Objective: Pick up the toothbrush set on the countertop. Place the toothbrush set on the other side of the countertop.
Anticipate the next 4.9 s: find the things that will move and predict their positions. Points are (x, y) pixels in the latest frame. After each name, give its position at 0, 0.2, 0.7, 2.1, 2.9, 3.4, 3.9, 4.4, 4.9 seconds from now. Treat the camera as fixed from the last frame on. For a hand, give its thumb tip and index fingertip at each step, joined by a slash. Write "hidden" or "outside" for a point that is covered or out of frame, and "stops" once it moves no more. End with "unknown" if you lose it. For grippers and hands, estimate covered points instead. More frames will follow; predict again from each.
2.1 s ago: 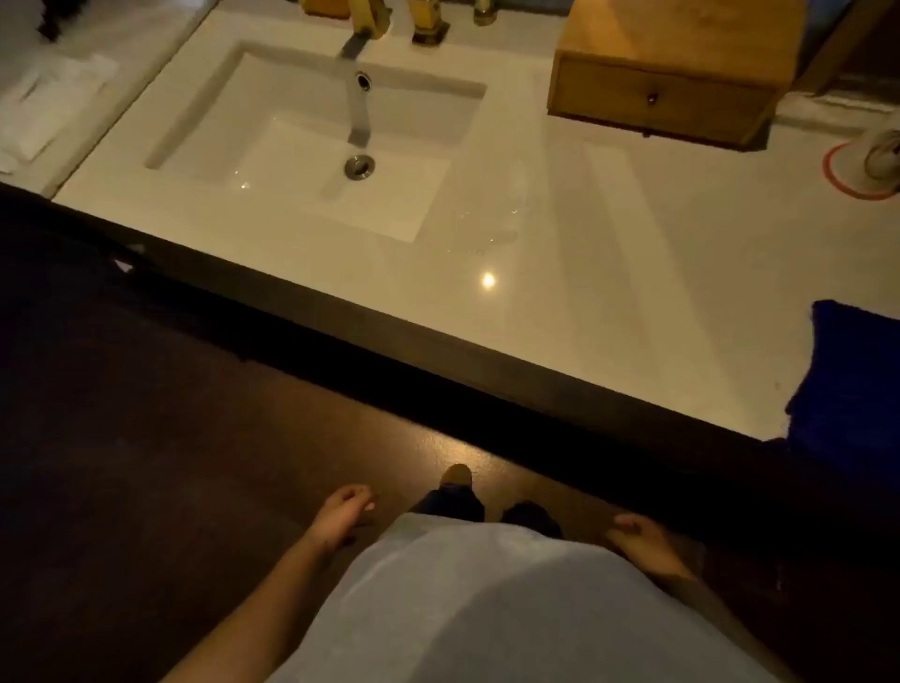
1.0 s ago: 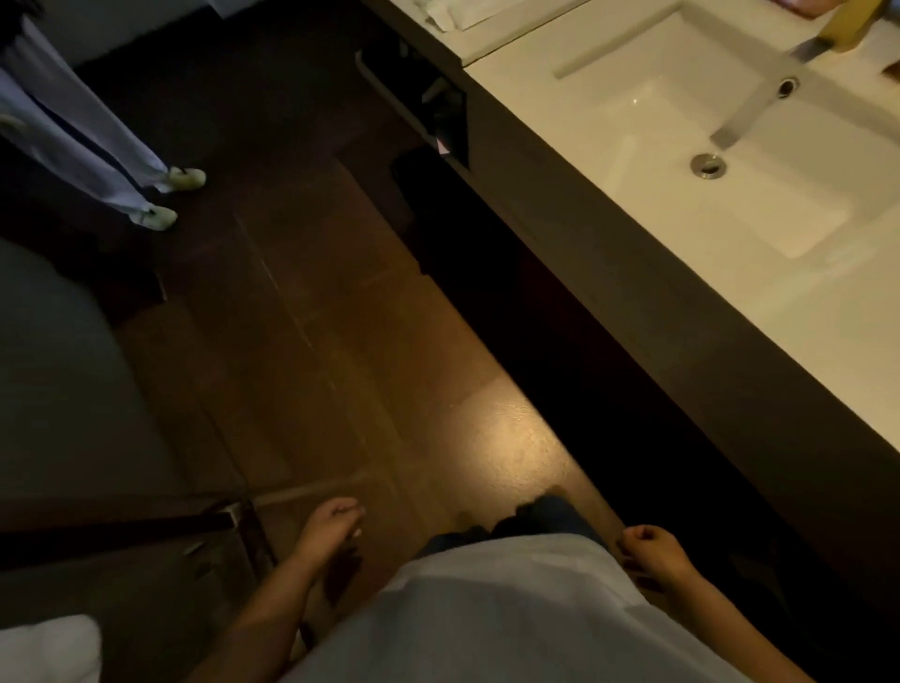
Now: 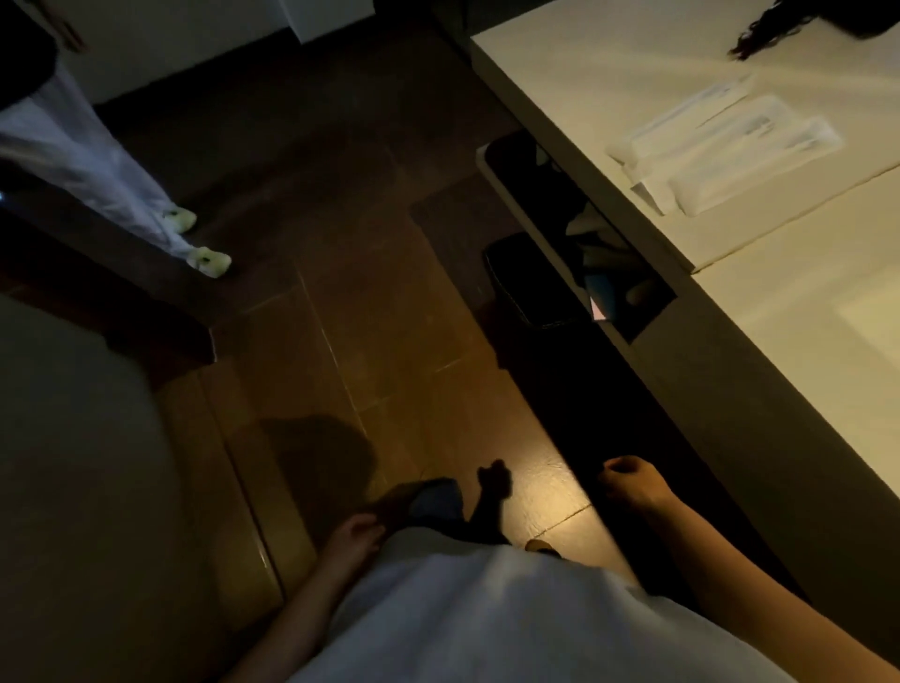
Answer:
white toothbrush packet: (679, 120) (679, 120) (679, 120) (695, 127) (679, 126) (676, 116) (693, 209) (593, 390) (549, 504)
white toothbrush packet: (757, 165) (757, 165) (757, 165) (728, 158) (701, 156) (714, 143) (723, 298) (501, 536) outside
white toothbrush packet: hidden hidden hidden hidden hidden hidden (715, 243) (595, 427) (541, 522)
white toothbrush packet: hidden hidden hidden hidden hidden hidden (726, 324) (494, 565) outside
left hand: (381, 531)/(380, 525) (349, 443)/(345, 440) (399, 311)/(400, 309) (683, 135)/(686, 127) (664, 140)/(674, 142) (658, 133)/(670, 129) (645, 224)/(664, 217) (574, 373)/(584, 380) (537, 481)/(546, 482)
right hand: (603, 479)/(604, 474) (578, 477)/(584, 473) (571, 422)/(582, 425) (712, 153)/(735, 167) (685, 161)/(714, 162) (698, 158)/(716, 155) (674, 314)/(690, 320) (477, 529)/(475, 546) (364, 670)/outside

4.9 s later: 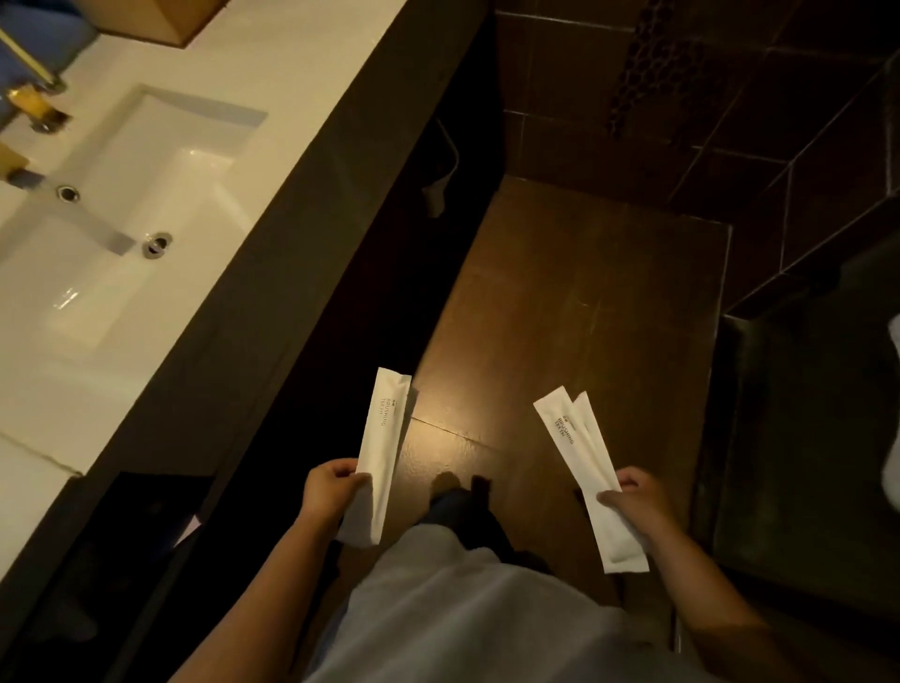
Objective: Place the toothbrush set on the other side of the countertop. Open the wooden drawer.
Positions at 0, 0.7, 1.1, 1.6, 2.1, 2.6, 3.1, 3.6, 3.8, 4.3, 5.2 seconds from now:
white toothbrush packet: (377, 456) (445, 232) (474, 182) (444, 132) outside outside outside outside stops
white toothbrush packet: (589, 479) (627, 290) (611, 159) (556, 117) outside outside outside outside stops
white toothbrush packet: (398, 451) (465, 224) (488, 167) (454, 113) outside outside hidden hidden hidden hidden outside
white toothbrush packet: (606, 465) (641, 278) (618, 144) (560, 101) outside outside outside hidden hidden hidden outside
left hand: (369, 477)/(366, 468) (437, 245)/(439, 242) (468, 200)/(472, 191) (442, 148)/(444, 140) outside outside outside outside outside outside outside
right hand: (593, 499)/(605, 489) (634, 297)/(644, 291) (623, 155)/(627, 145) (568, 110)/(571, 105) outside outside outside outside outside outside outside/(218, 5)

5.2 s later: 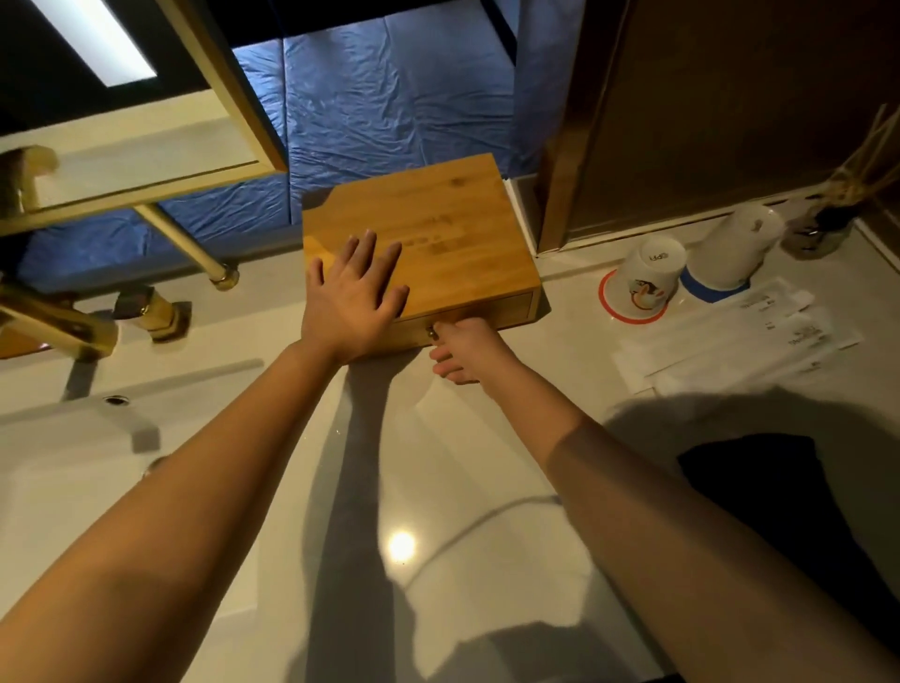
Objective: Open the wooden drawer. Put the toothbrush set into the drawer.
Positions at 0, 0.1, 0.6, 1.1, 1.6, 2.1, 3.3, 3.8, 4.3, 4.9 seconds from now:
white toothbrush packet: (703, 324) (703, 324) (703, 324) (703, 324) (703, 324) (703, 324) (534, 359) (443, 366) (443, 356) (435, 328)
wooden drawer with knob: (430, 327) (431, 326) (440, 355) (447, 390) (452, 403) stops
right hand: (437, 330)/(435, 348) (429, 331)/(425, 345) (440, 375)/(430, 393) (454, 437)/(444, 459) (462, 468)/(452, 490) (682, 376)/(673, 374) (520, 387)/(518, 375) (447, 401)/(426, 385) (426, 412)/(431, 362) (414, 372)/(423, 322)

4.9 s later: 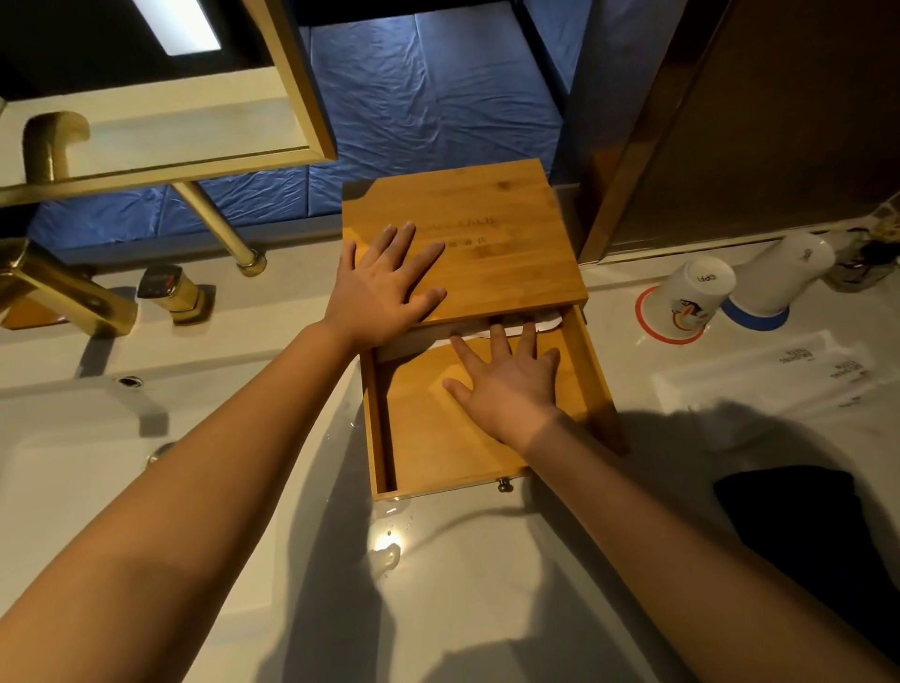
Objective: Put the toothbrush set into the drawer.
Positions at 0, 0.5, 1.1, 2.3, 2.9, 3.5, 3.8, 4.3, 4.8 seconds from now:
white toothbrush packet: (785, 393) (785, 393) (785, 393) (490, 391) (479, 379) (477, 369) (476, 363) stops
right hand: (445, 376)/(456, 325) (479, 378)/(481, 354) (752, 411)/(733, 381) (452, 436)/(438, 415) (444, 398)/(431, 389) (445, 426)/(441, 373) (450, 415)/(444, 364) (659, 384)/(642, 367) (729, 379)/(711, 356)

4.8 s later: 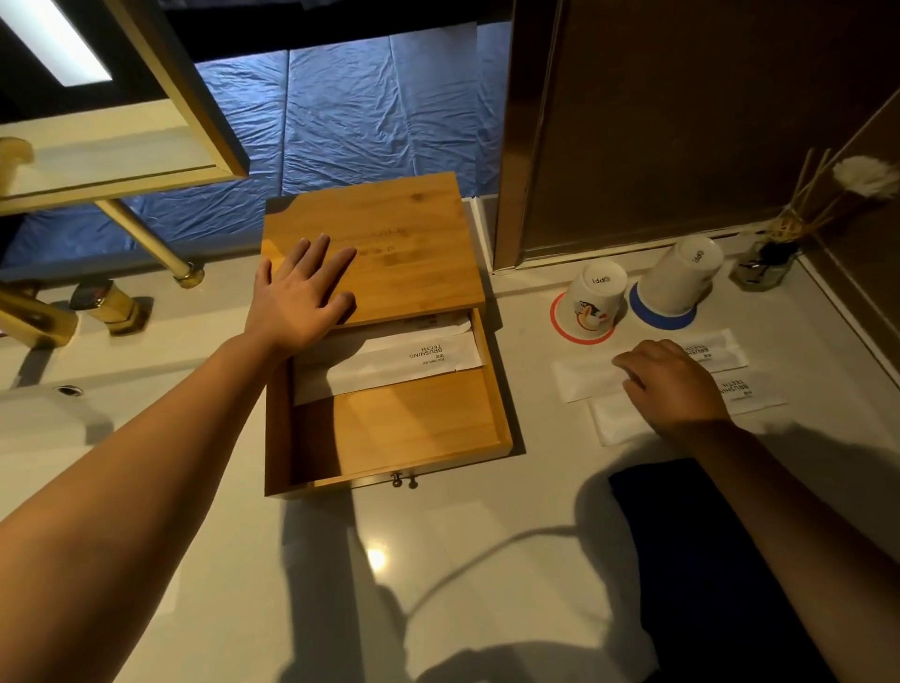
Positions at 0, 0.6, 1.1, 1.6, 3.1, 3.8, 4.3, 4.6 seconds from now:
white toothbrush packet: (650, 365) (567, 325) (387, 397) stops
white toothbrush packet: (686, 404) (686, 404) (686, 404) (686, 404) (685, 405) (628, 409) (491, 341) (397, 404)
right hand: (628, 376)/(615, 355) (556, 345)/(552, 332) (370, 440)/(356, 427) (352, 411)/(351, 386) (666, 435)/(651, 412) (616, 411)/(607, 400) (502, 369)/(501, 351) (404, 436)/(385, 419)

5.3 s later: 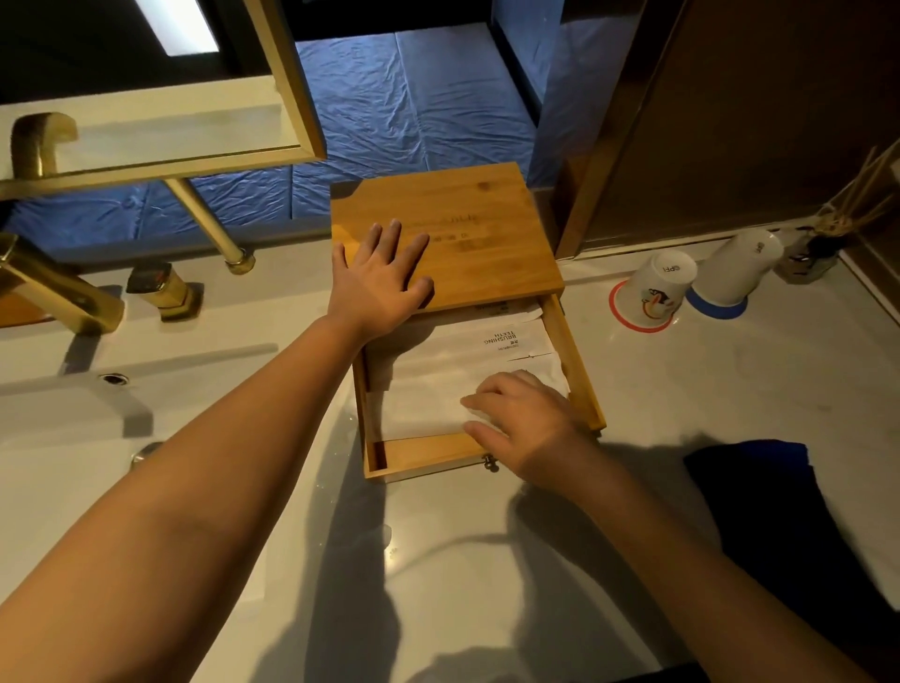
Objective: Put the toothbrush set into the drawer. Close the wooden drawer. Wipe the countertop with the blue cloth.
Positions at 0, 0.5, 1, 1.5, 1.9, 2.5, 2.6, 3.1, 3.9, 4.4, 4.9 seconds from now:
white toothbrush packet: (474, 404) (476, 414) (477, 427) (477, 423) (477, 423) hidden hidden hidden hidden hidden hidden
wooden drawer with knob: (475, 390) (475, 390) (475, 390) (475, 390) (476, 381) (456, 332) (454, 325) (456, 319) (468, 336) stops
blue cloth: (776, 521) (776, 521) (776, 521) (776, 521) (776, 521) (776, 521) (776, 521) (776, 521) (776, 521) (749, 526) (716, 548)
left hand: (426, 272)/(423, 231) (424, 273)/(421, 231) (427, 274)/(424, 232) (428, 271)/(423, 230) (427, 272)/(422, 230) (425, 272)/(420, 229) (425, 273)/(420, 231) (428, 276)/(425, 234) (596, 504)/(572, 458) (653, 602)/(609, 527) (636, 602)/(589, 530)
right hand: (465, 416)/(460, 390) (389, 449)/(405, 402) (404, 461)/(411, 426) (489, 457)/(471, 479) (475, 453)/(467, 474) (453, 351)/(441, 370) (451, 332)/(440, 354) (450, 322)/(443, 348) (706, 489)/(696, 441) (770, 573)/(742, 504) (749, 571)/(725, 547)

